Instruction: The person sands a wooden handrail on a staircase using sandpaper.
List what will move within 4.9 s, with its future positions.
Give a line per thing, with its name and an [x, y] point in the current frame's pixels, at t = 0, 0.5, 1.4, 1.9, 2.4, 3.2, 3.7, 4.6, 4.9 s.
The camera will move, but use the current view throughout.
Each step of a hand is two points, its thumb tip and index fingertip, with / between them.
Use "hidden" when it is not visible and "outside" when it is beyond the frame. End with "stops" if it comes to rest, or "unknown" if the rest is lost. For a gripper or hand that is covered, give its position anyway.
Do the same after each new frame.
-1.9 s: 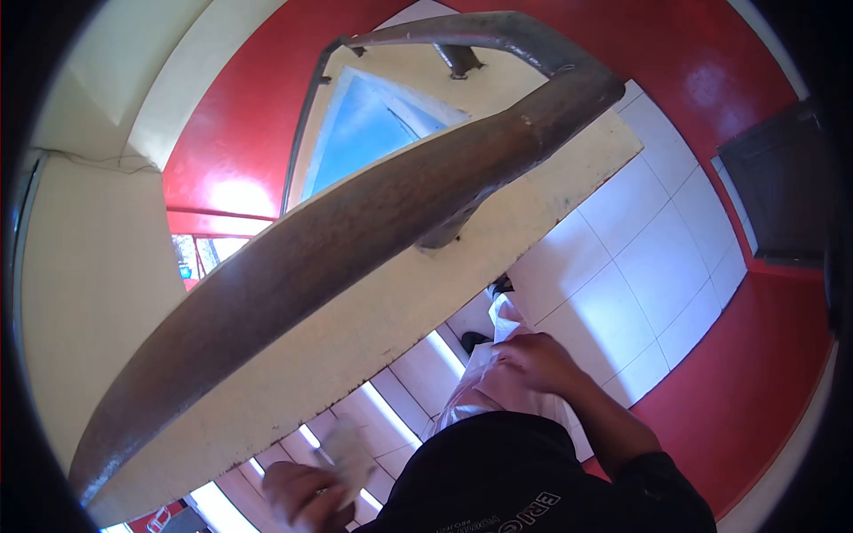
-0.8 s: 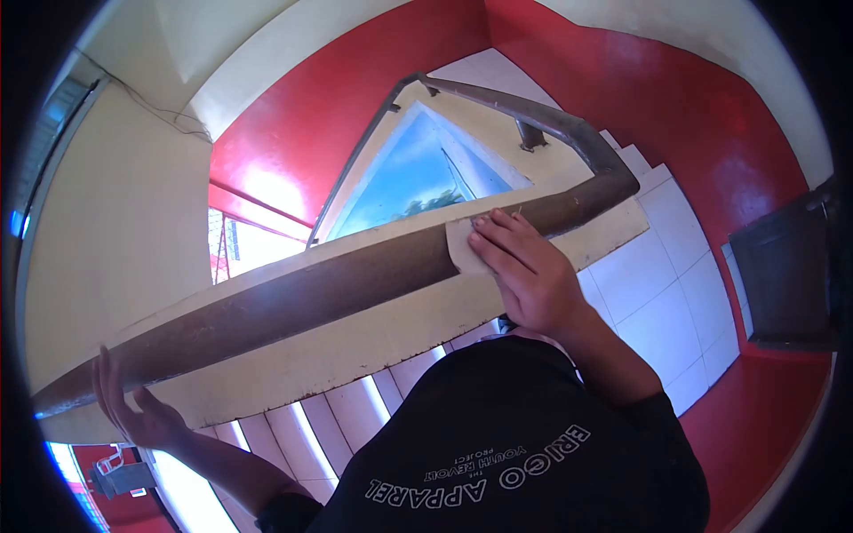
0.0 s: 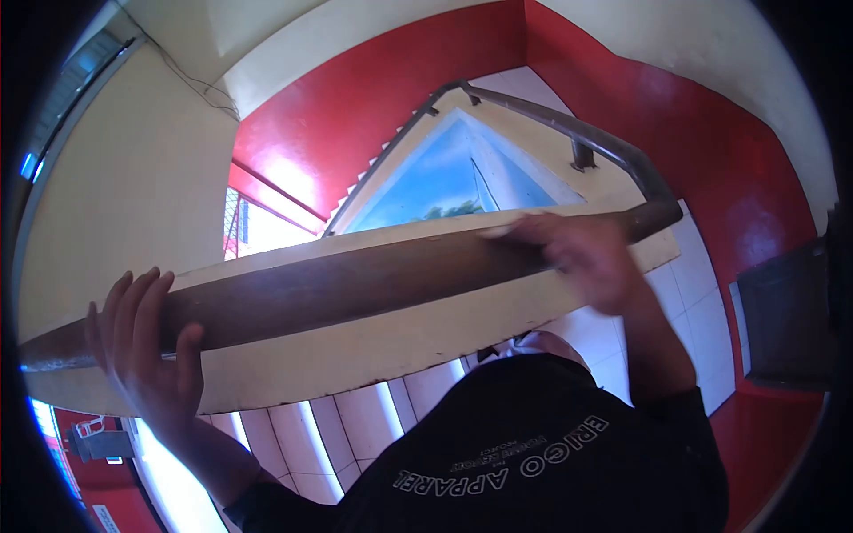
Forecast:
folded piece of sandpaper: [507, 232] [456, 214] [321, 244] [352, 342] [374, 311] [370, 299] [304, 311] [291, 286] [280, 293]
left hand: [183, 317]/[153, 280] [147, 309]/[133, 305] [150, 313]/[136, 316] [148, 337]/[138, 338] [147, 331]/[139, 332] [142, 307]/[134, 310] [148, 310]/[139, 329] [138, 311]/[128, 313] [139, 310]/[130, 316]
right hand: [552, 239]/[534, 229] [473, 211]/[477, 217] [357, 275]/[341, 252] [367, 345]/[343, 329] [413, 348]/[360, 318] [398, 341]/[356, 316] [356, 350]/[297, 322] [324, 356]/[314, 275] [331, 368]/[300, 289]

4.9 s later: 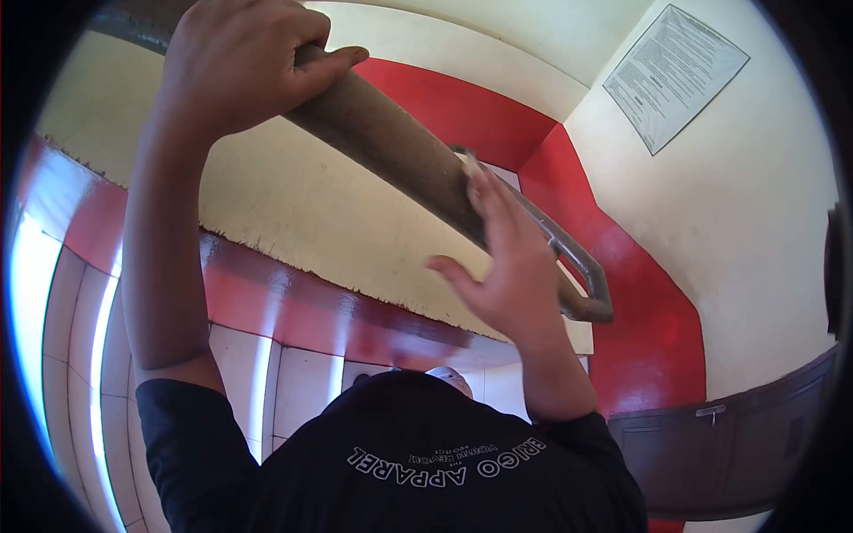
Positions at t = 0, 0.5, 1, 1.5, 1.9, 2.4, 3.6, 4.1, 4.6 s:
folded piece of sandpaper: [473, 171] [548, 256] [579, 288] [573, 287] [594, 308] [593, 306] [587, 302] [578, 293] [542, 286]
left hand: [348, 51]/[301, 43] [340, 46]/[299, 42] [347, 45]/[313, 38] [346, 44]/[320, 41] [347, 43]/[321, 41] [353, 40]/[326, 38] stops
right hand: [443, 253]/[493, 180] [505, 282]/[545, 236] [533, 301]/[581, 277] [538, 314]/[584, 291] [548, 325]/[594, 304] [561, 323]/[594, 307] [520, 317]/[581, 301] [529, 309]/[584, 296] [542, 320]/[557, 288]

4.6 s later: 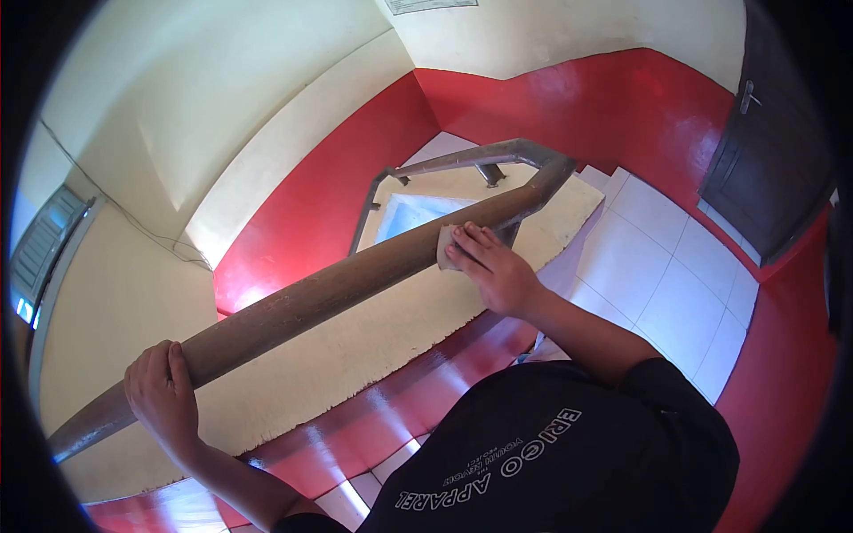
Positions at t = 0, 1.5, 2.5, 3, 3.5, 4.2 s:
folded piece of sandpaper: [452, 247] [504, 214] [462, 207] [461, 226] [432, 247] [523, 190]
right hand: [490, 261]/[461, 234] [501, 247]/[488, 221] [495, 230]/[466, 202] [495, 243]/[471, 217] [479, 254]/[450, 236] [518, 219]/[504, 195]

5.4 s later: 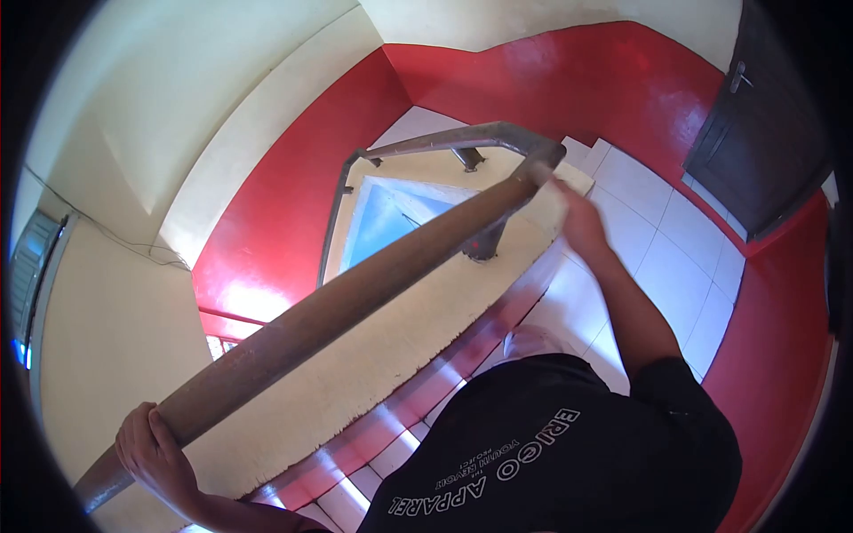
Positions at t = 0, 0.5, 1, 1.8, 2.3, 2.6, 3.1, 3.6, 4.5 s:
folded piece of sandpaper: [538, 173] [614, 227] [616, 195] [499, 182] [621, 163] [594, 167] [464, 206] [442, 240] [452, 240]
left hand: [146, 413]/[145, 412] [148, 392]/[150, 400] [140, 415]/[141, 412] [159, 391]/[163, 390] [154, 396]/[160, 388] [151, 397]/[158, 390] [148, 407]/[153, 396] [139, 420]/[142, 407] [151, 391]/[159, 395]
right hand: [561, 201]/[553, 183] [623, 234]/[624, 218] [613, 202]/[631, 189] [512, 206]/[490, 190] [626, 172]/[619, 148] [600, 189]/[591, 166] [492, 230]/[472, 211] [484, 262]/[459, 244] [495, 264]/[469, 250]

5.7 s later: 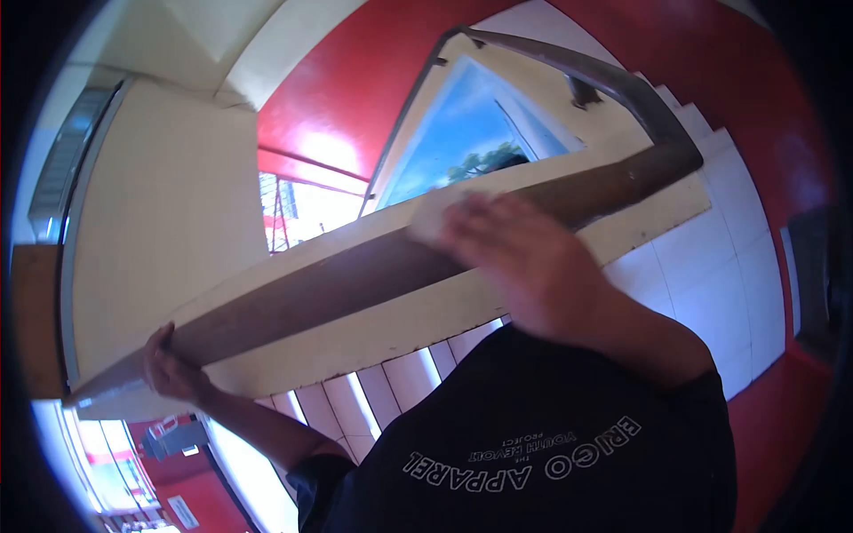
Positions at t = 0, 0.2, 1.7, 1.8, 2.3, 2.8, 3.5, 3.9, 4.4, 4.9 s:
folded piece of sandpaper: [437, 217] [443, 229] [277, 351] [229, 357] [216, 404] [172, 354] [161, 371] [138, 388] [151, 366] [213, 315]
left hand: [155, 350]/[163, 327] [159, 342]/[166, 331] [141, 361]/[152, 359] [141, 359]/[156, 357] [224, 426]/[210, 418] [223, 368]/[194, 355] [186, 379]/[166, 370] [172, 378]/[151, 373] [185, 370]/[168, 355] [197, 351]/[200, 326]
right hand: [500, 262]/[455, 235] [481, 280]/[440, 256] [290, 354]/[268, 349] [257, 367]/[239, 364] [223, 394]/[188, 376] [271, 326]/[260, 276] [263, 333]/[258, 286] [266, 333]/[256, 285] [474, 306]/[479, 212] [580, 218]/[586, 154]

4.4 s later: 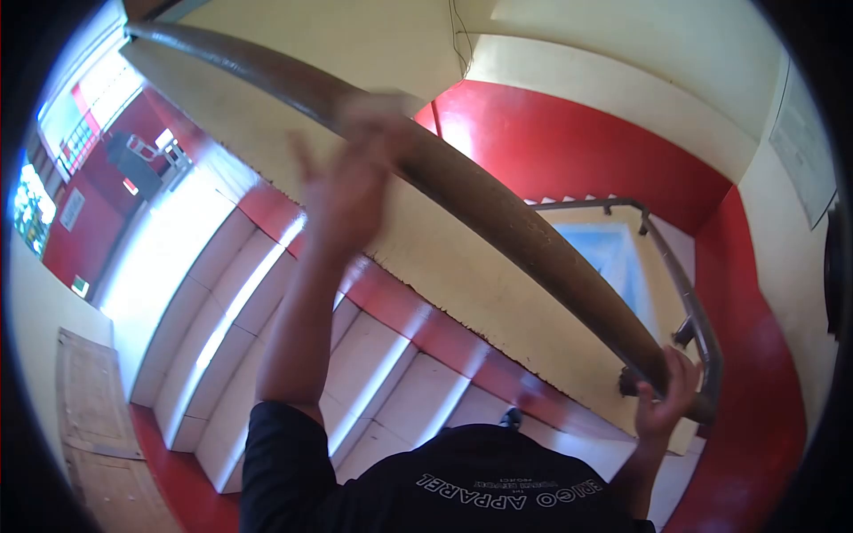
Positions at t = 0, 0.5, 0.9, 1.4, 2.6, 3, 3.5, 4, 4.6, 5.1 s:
folded piece of sandpaper: [373, 117] [548, 213] [580, 212] [646, 307] [664, 360] [666, 348] [682, 366] [688, 376] [687, 374] [679, 375]
left hand: [398, 171]/[410, 143] [511, 206]/[524, 198] [586, 265]/[592, 254] [634, 327]/[634, 312] [653, 356]/[658, 342] [674, 342]/[655, 337] [687, 368]/[672, 365] [689, 381]/[678, 378] [680, 395]/[684, 381] [671, 395]/[679, 378]
right hand: [639, 383]/[670, 347] [666, 391]/[683, 367] [665, 391]/[683, 369] [663, 388]/[681, 376] [707, 423]/[713, 399] stops

